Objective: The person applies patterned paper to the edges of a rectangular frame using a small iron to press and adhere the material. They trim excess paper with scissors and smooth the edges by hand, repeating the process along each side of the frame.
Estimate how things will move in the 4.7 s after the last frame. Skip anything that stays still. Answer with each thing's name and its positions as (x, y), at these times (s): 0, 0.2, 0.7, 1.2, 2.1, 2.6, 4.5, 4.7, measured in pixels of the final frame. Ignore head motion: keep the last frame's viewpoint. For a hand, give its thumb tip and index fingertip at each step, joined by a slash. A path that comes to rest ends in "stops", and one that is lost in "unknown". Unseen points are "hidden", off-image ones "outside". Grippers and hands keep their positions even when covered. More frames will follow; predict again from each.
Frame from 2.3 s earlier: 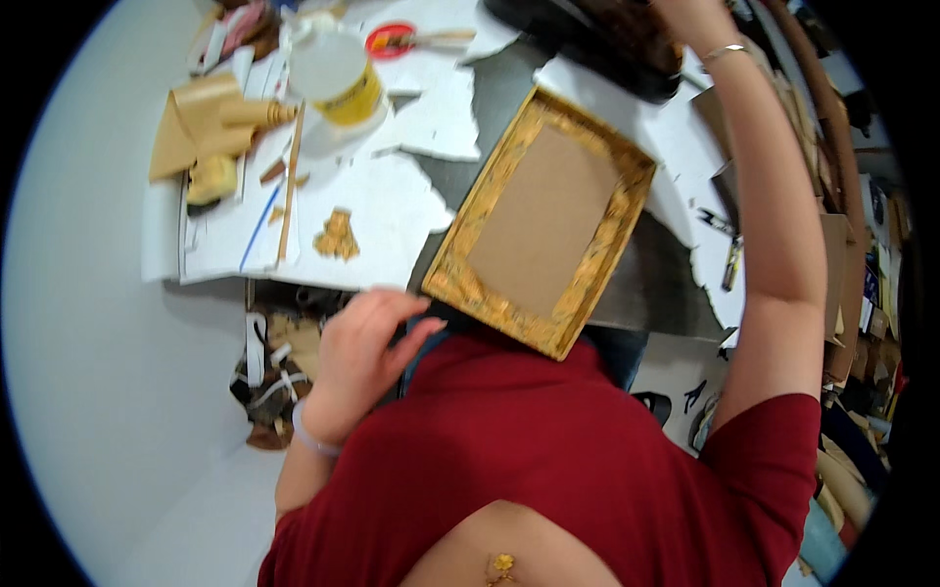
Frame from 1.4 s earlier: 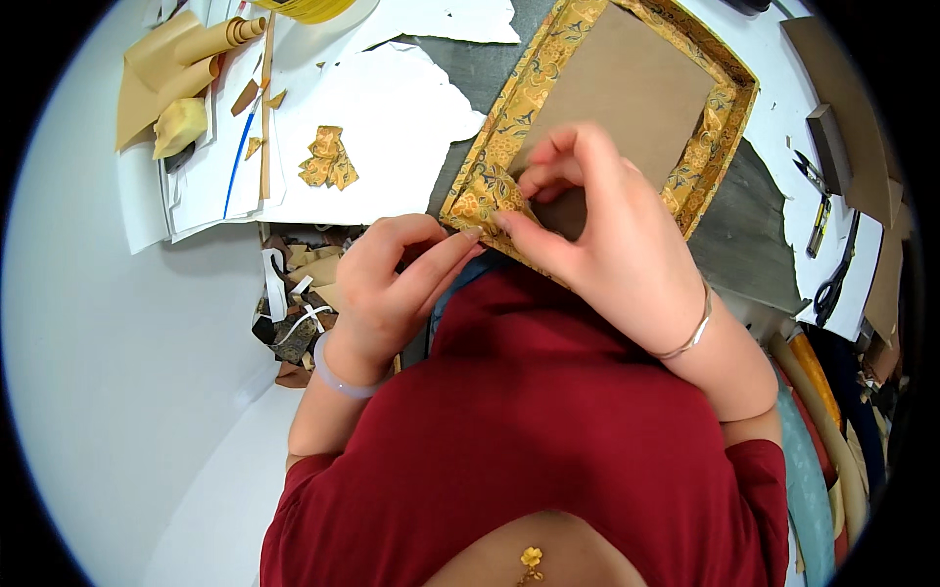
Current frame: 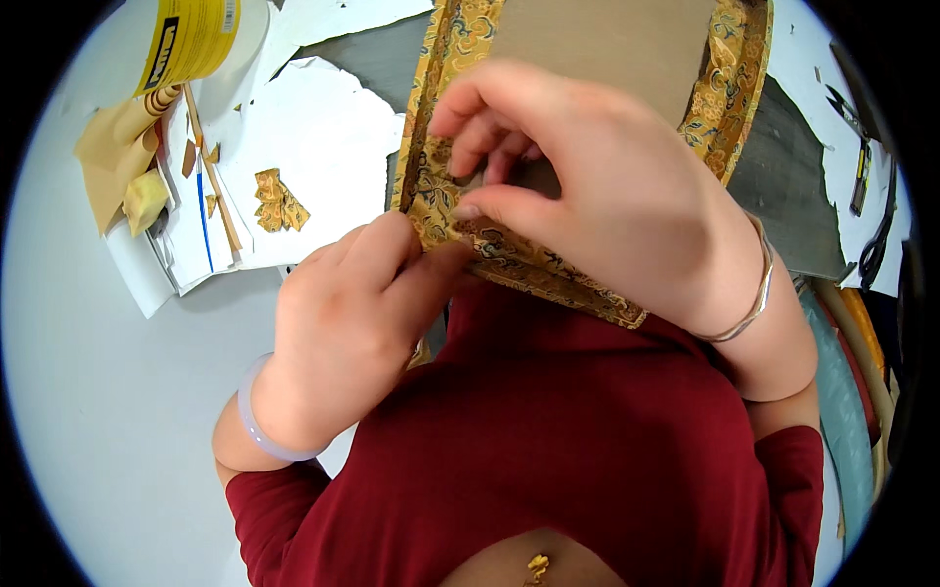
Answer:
gold patterned rectangular box frame: (585, 110) (586, 116) (584, 125) stops
left hand: (433, 285)/(451, 252) (426, 289)/(446, 250) (442, 299)/(464, 257) (451, 294)/(473, 250) (460, 290)/(459, 252) (421, 289)/(419, 264) (429, 282)/(423, 240) (426, 278)/(420, 233)
right hand: (483, 195)/(469, 145) (482, 194)/(476, 148) (473, 169)/(470, 123) (464, 162)/(467, 115) (479, 158)/(495, 131) (489, 201)/(506, 175) (488, 178)/(501, 171) (491, 179)/(499, 172)

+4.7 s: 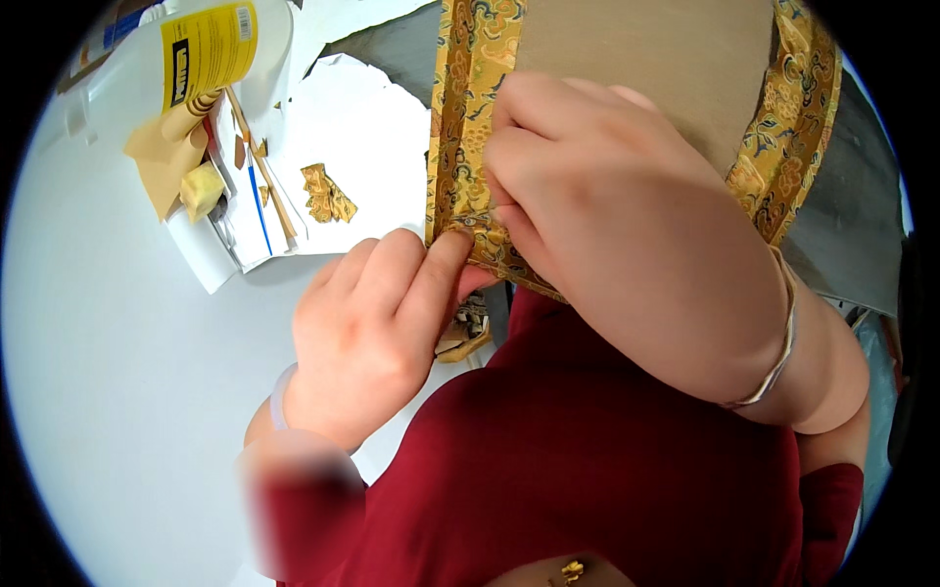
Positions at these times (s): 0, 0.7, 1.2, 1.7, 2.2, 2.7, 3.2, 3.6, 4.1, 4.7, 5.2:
left hand: (465, 279)/(456, 235) (477, 285)/(467, 249) (481, 285)/(465, 251) (483, 279)/(455, 244) (475, 283)/(442, 246) (454, 283)/(426, 259) (442, 274)/(429, 256) (436, 270)/(433, 245) (424, 289)/(436, 247) (414, 301)/(439, 245) (423, 293)/(442, 247)
right hand: (525, 183)/(532, 176) (512, 183)/(521, 168) (496, 169)/(510, 161) (503, 160)/(524, 158) (501, 160)/(525, 158) (505, 162)/(524, 160) (511, 216)/(521, 198) (516, 197)/(521, 186) (540, 220)/(552, 213) (522, 221)/(535, 193) (539, 216)/(545, 200)

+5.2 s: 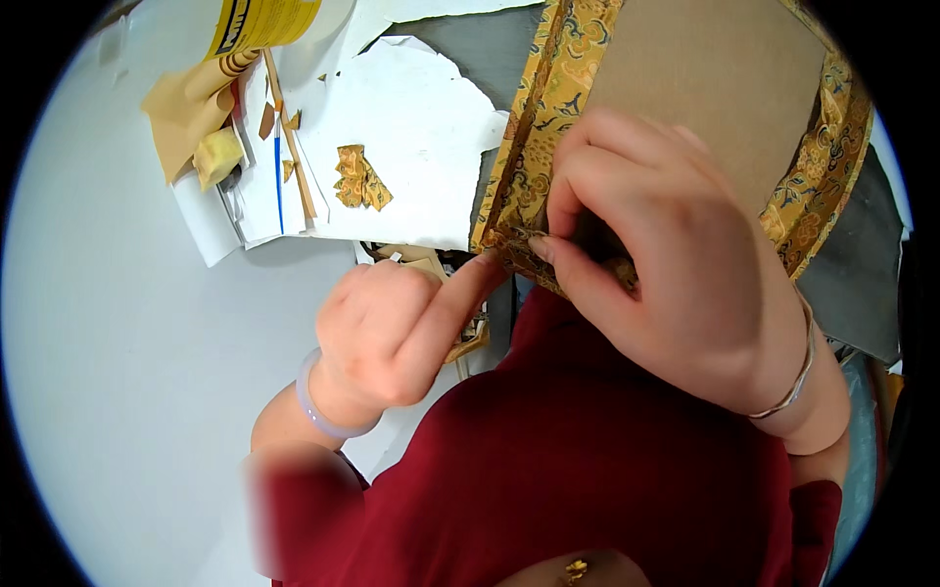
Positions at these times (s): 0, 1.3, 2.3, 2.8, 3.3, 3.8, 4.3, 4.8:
left hand: (445, 294)/(476, 252) (503, 268)/(516, 239) (478, 286)/(508, 252) (470, 296)/(501, 248) (461, 291)/(494, 236) (457, 281)/(485, 238) (443, 306)/(480, 244) (459, 277)/(481, 234)
right hand: (581, 235)/(594, 222) (568, 215)/(607, 206) (551, 190)/(573, 188) (553, 200)/(573, 194) (548, 212)/(566, 200) (554, 212)/(566, 197) (543, 227)/(552, 201) (547, 221)/(559, 198)

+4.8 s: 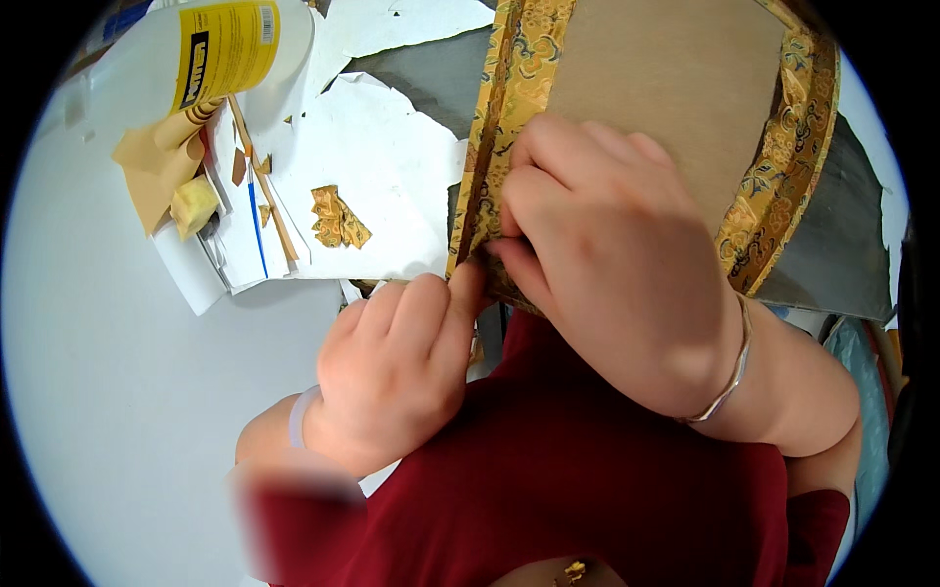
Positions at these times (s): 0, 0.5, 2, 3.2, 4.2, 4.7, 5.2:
gold patterned rectangular box frame: (649, 150) (650, 148) (704, 163) (702, 187) (667, 184) stops
large black scissors: hidden hidden hidden (882, 331) (744, 181) (739, 164) (736, 157)
left hand: (446, 306)/(463, 261) (458, 304)/(472, 263) (389, 141)/(431, 98) (504, 177)/(449, 128) (513, 186)/(453, 133) stops
right hand: (527, 242)/(536, 218) (519, 220)/(527, 206) (856, 170)/(853, 152) (862, 468)/(876, 361) (816, 318)/(832, 231) (807, 299)/(835, 219) (798, 286)/(841, 219)

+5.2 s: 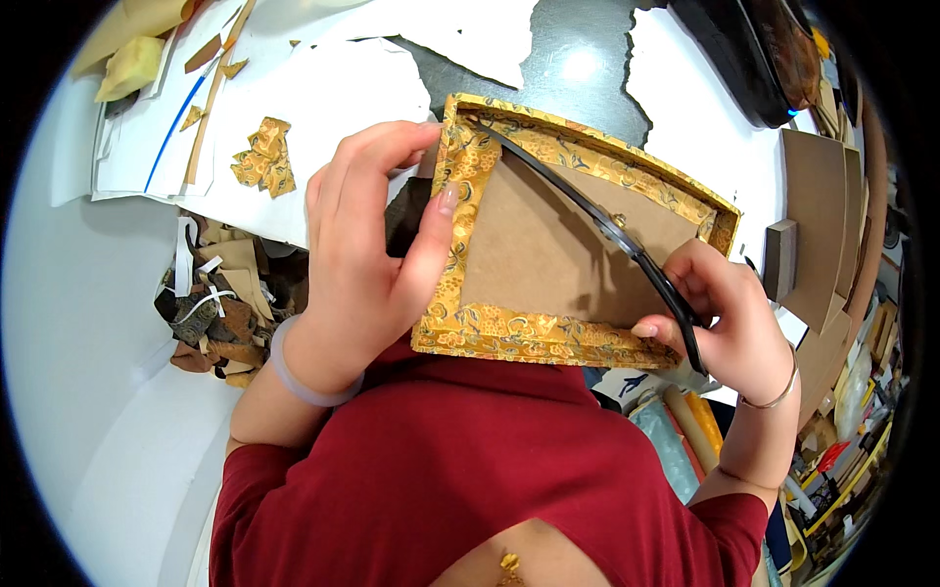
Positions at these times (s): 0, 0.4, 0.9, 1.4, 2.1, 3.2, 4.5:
gold patterned rectangular box frame: (570, 242) (583, 252) (586, 252) (585, 256) (593, 268) (565, 257) (584, 265)
large black scissors: (621, 239) (624, 236) (617, 230) (663, 259) (767, 155) (727, 117) (750, 128)
left hand: (438, 196)/(434, 134) (437, 195)/(449, 155) (472, 174)/(451, 156) (463, 180)/(457, 167) (475, 199)/(468, 176) (441, 133)/(411, 138) (462, 183)/(449, 124)
right hand: (635, 333)/(678, 299) (634, 329)/(671, 288) (628, 316)/(665, 282) (703, 355)/(698, 318) (745, 212)/(784, 192) (737, 163)/(752, 131) (528, 154)/(545, 146)

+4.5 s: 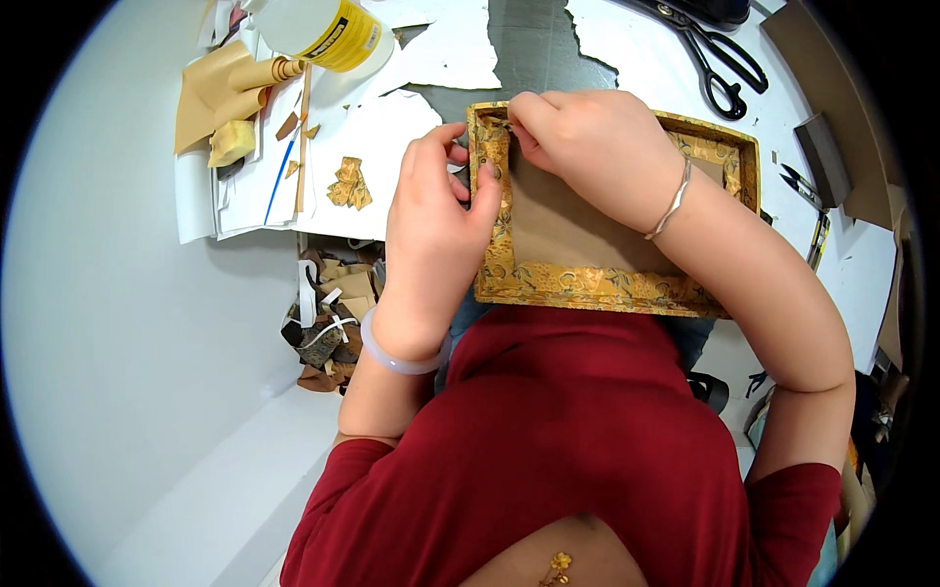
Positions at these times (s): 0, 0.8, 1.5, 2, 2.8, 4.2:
gold patterned rectangular box frame: (611, 213) (615, 213) (621, 209) (618, 211) (614, 209) (552, 190)
large black scissors: (690, 32) (690, 32) (690, 32) (690, 32) (683, 33) (597, 236)
left hand: (489, 172)/(464, 133) (490, 170)/(460, 128) (501, 176)/(493, 166) (504, 188)/(490, 160) (511, 167)/(493, 166) (525, 184)/(508, 173)
right hand: (530, 135)/(537, 124) (555, 153)/(572, 144) (559, 147)/(566, 129) (751, 90)/(753, 71) (738, 112)/(742, 73) (621, 396)/(677, 333)

